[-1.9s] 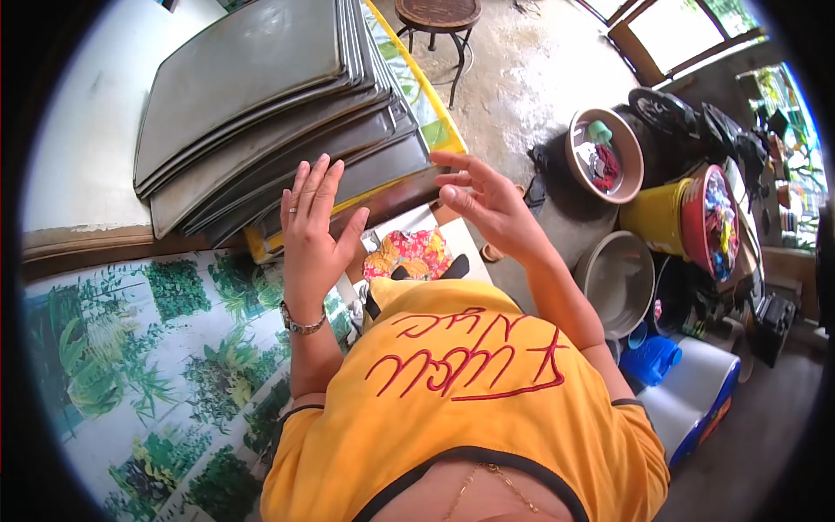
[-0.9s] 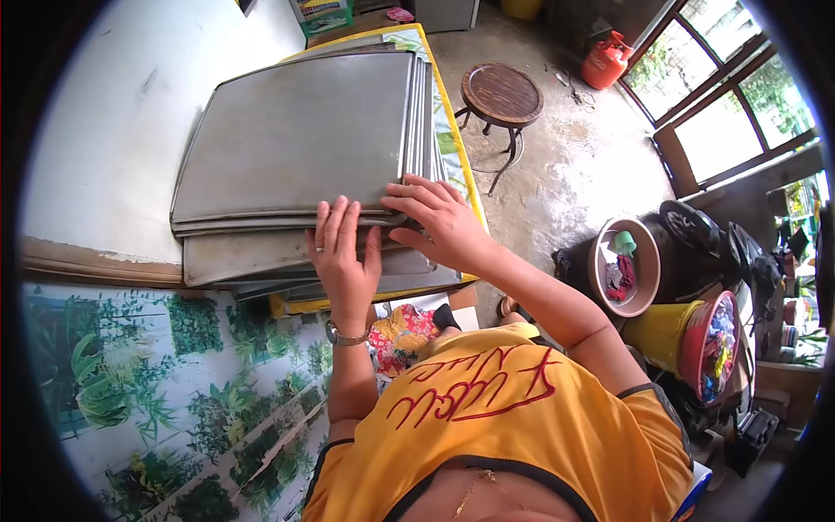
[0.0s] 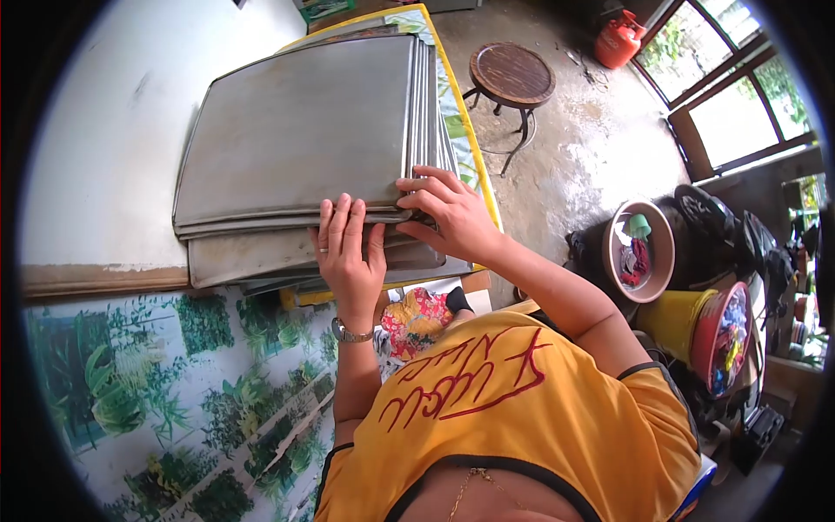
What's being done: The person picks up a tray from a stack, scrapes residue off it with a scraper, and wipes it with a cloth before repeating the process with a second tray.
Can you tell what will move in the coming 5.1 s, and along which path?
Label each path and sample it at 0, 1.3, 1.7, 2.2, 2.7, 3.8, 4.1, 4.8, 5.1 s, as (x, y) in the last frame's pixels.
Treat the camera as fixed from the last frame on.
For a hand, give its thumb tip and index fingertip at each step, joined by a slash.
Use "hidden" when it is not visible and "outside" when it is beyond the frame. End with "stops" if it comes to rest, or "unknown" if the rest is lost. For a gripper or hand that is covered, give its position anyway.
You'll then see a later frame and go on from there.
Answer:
left hand: (380, 225)/(363, 202) (366, 209)/(353, 200) (385, 153)/(345, 149) (376, 159)/(348, 161) (374, 159)/(353, 161) (362, 168)/(347, 166) (365, 166)/(349, 163) (392, 148)/(362, 161) (379, 157)/(358, 167)
right hand: (407, 227)/(408, 204) (420, 209)/(407, 190) (421, 132)/(401, 114) (420, 133)/(409, 118) (414, 140)/(404, 125) (424, 131)/(414, 116) (445, 134)/(423, 113) (542, 115)/(520, 100) (560, 76)/(538, 66)

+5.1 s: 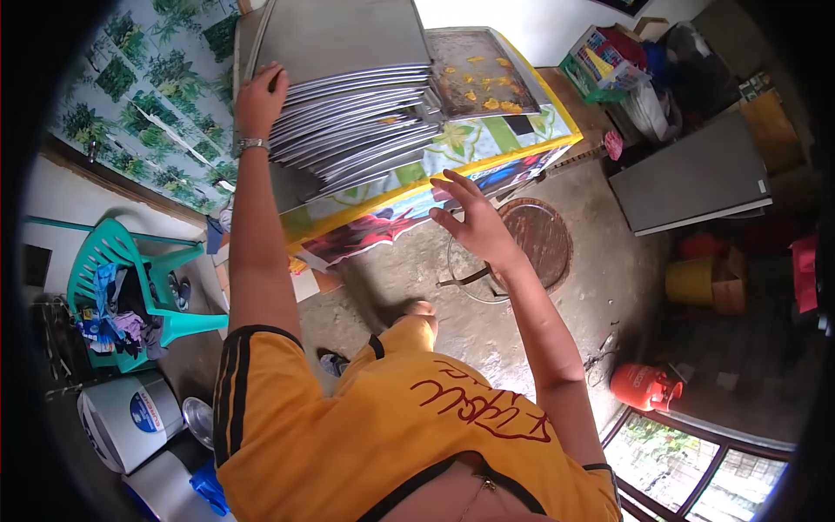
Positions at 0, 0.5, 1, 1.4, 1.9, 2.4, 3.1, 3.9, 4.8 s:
dirty baking tray with small yellow spots: (478, 74) (478, 74) (478, 74) (478, 74) (478, 74) (478, 74) (478, 74) (476, 74) (500, 73)
left hand: (283, 74)/(279, 67) (328, 76)/(316, 78) (559, 217)/(548, 205) (615, 210)/(607, 202) (550, 154)/(541, 151) (521, 109)/(502, 112) (481, 109)/(466, 119) (459, 86)/(444, 102) (517, 105)/(519, 118)
right hand: (435, 214)/(437, 182) (542, 188)/(538, 161) (623, 232)/(613, 212) (654, 215)/(644, 199) (617, 145)/(606, 136) (575, 74)/(562, 73) (522, 48)/(514, 52) (494, 47)/(491, 55) (511, 50)/(508, 58)

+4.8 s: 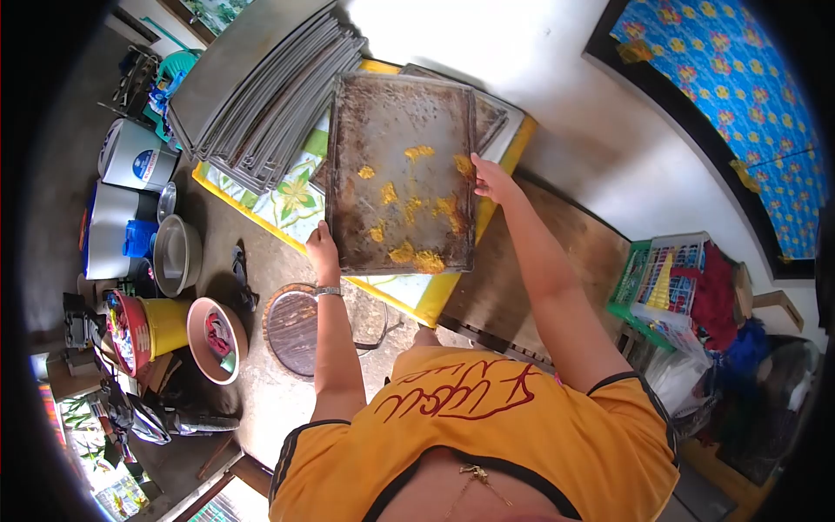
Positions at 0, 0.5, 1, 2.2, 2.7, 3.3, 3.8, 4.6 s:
dirty baking tray with small yellow spots: (402, 172) (519, 168) (600, 201) (583, 157) stops
dirty baking tray with large yellow patches: (485, 123) (485, 123) (485, 123) (485, 123) (429, 145) (409, 147) (400, 140) (406, 156)
left hand: (322, 220)/(329, 234) (428, 232)/(431, 236) (564, 175)/(546, 161) (501, 153)/(493, 137) (342, 150)/(316, 150) (324, 157)/(308, 156) (323, 157)/(316, 165) (330, 169)/(331, 185)
right hand: (470, 155)/(471, 163) (612, 146)/(603, 144) (666, 202)/(662, 198) (629, 188)/(639, 191) (506, 175)/(510, 164) (445, 198)/(453, 188) (432, 197)/(454, 190) (478, 197)/(477, 189)

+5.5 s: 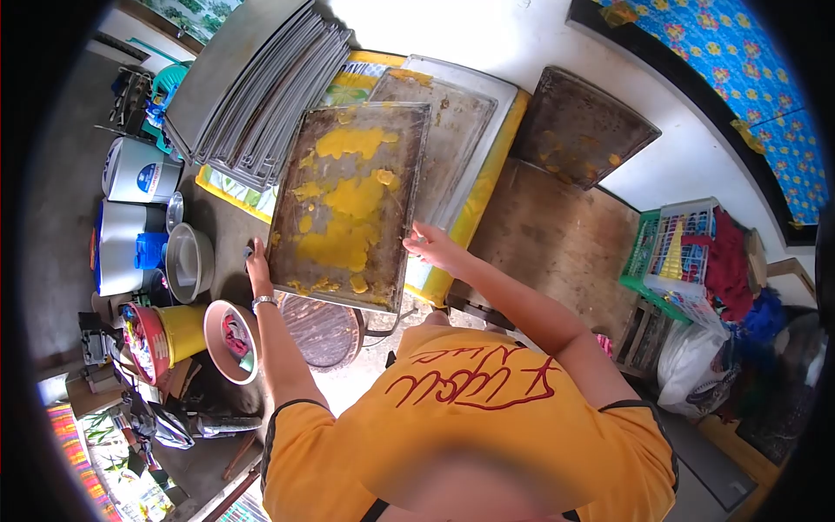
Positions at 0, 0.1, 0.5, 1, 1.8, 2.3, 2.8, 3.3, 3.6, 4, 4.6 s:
dirty baking tray with large yellow patches: (350, 204) (352, 206) (372, 200) (393, 169) (398, 167) (405, 176) (447, 196) (496, 212) (520, 213) (519, 206) (512, 193)
dirty baking tray with an orange strip of residue: (446, 137) (446, 137) (446, 137) (446, 137) (446, 137) (373, 76) (418, 110) (480, 149) (506, 166) (462, 150) (478, 128)
left hand: (254, 238)/(267, 249) (257, 239)/(271, 252) (279, 221)/(283, 235) (307, 176)/(308, 188) (325, 176)/(320, 188) (333, 185)/(338, 200) (369, 224)/(388, 224) (435, 261)/(452, 254) (469, 267)/(490, 264) (440, 244)/(438, 248) (396, 129)/(388, 139)
right hand: (401, 241)/(413, 243) (404, 242)/(416, 245) (420, 243)/(431, 247) (431, 210)/(445, 219) (426, 211)/(449, 204) (445, 235)/(477, 224) (525, 229)/(510, 233) (591, 260)/(560, 249) (607, 254)/(578, 235) (609, 244)/(580, 228) (602, 235)/(577, 224)

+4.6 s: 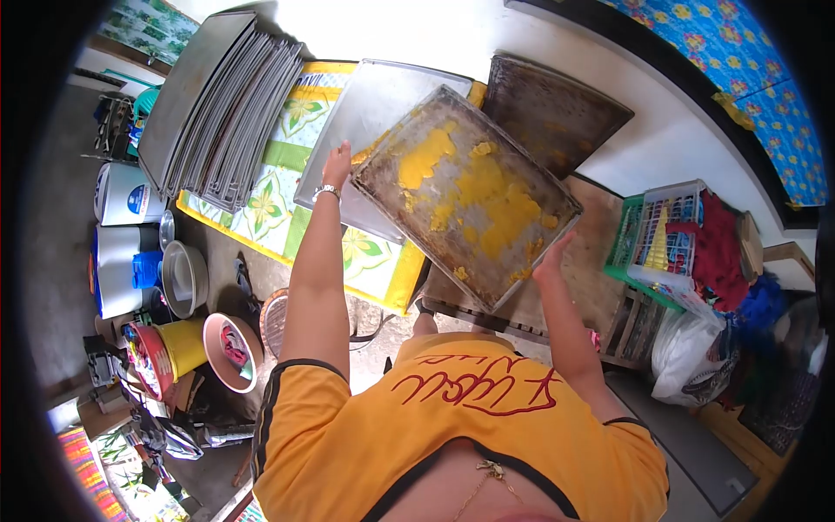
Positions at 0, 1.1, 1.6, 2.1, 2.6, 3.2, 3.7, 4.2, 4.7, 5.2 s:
dirty baking tray with large yellow patches: (467, 194) (462, 209) (520, 218) (566, 249) (569, 231) (571, 169) (555, 126) (547, 123) stops
dirty baking tray with an orange strip of residue: (365, 153) (360, 180) hidden hidden hidden hidden hidden hidden hidden hidden
left hand: (346, 140)/(343, 150) (327, 183)/(329, 194) (383, 208)/(383, 212) (458, 230)/(453, 234) (470, 235)/(465, 245) (490, 221)/(493, 236) (480, 225)/(477, 235) (470, 232)/(470, 245) (487, 231)/(475, 231) (433, 186)/(424, 173)
right hand: (572, 230)/(546, 219) (569, 228)/(548, 220) (631, 247)/(613, 238) (665, 278)/(649, 271) (668, 211)/(662, 216) (635, 108)/(637, 118) (558, 86)/(572, 93) (533, 74)/(543, 76) (541, 79)/(546, 65) (481, 152)/(477, 148)

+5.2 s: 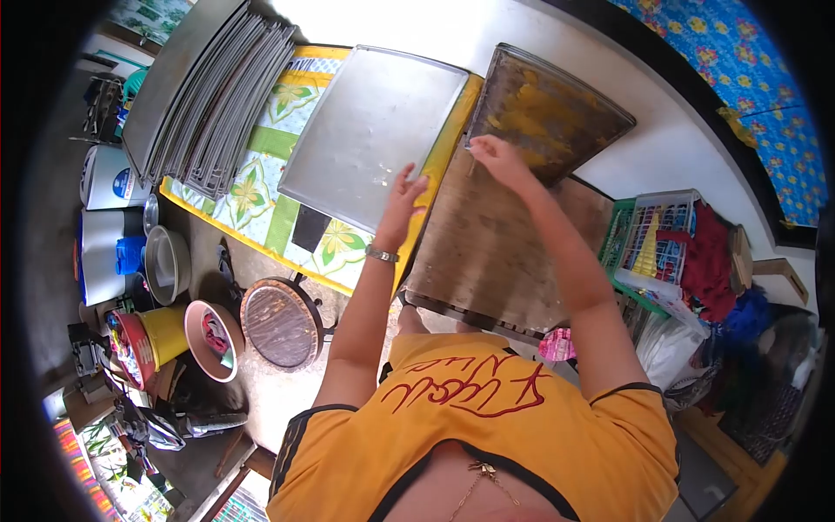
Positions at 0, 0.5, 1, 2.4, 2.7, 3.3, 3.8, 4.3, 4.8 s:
left hand: (423, 181)/(413, 167) (284, 184)/(264, 186) (283, 177)/(269, 175) (339, 216)/(333, 211) (350, 221)/(344, 218) (347, 247)/(342, 240) (317, 252)/(299, 254) (161, 181)/(137, 180) (248, 186)/(231, 166)
right hand: (474, 148)/(471, 143) (410, 186)/(412, 187) (398, 184)/(405, 194) (430, 260)/(440, 267) (443, 265)/(449, 272) (432, 267)/(435, 275) (377, 272)/(379, 265) (245, 218)/(252, 219) (360, 156)/(385, 139)

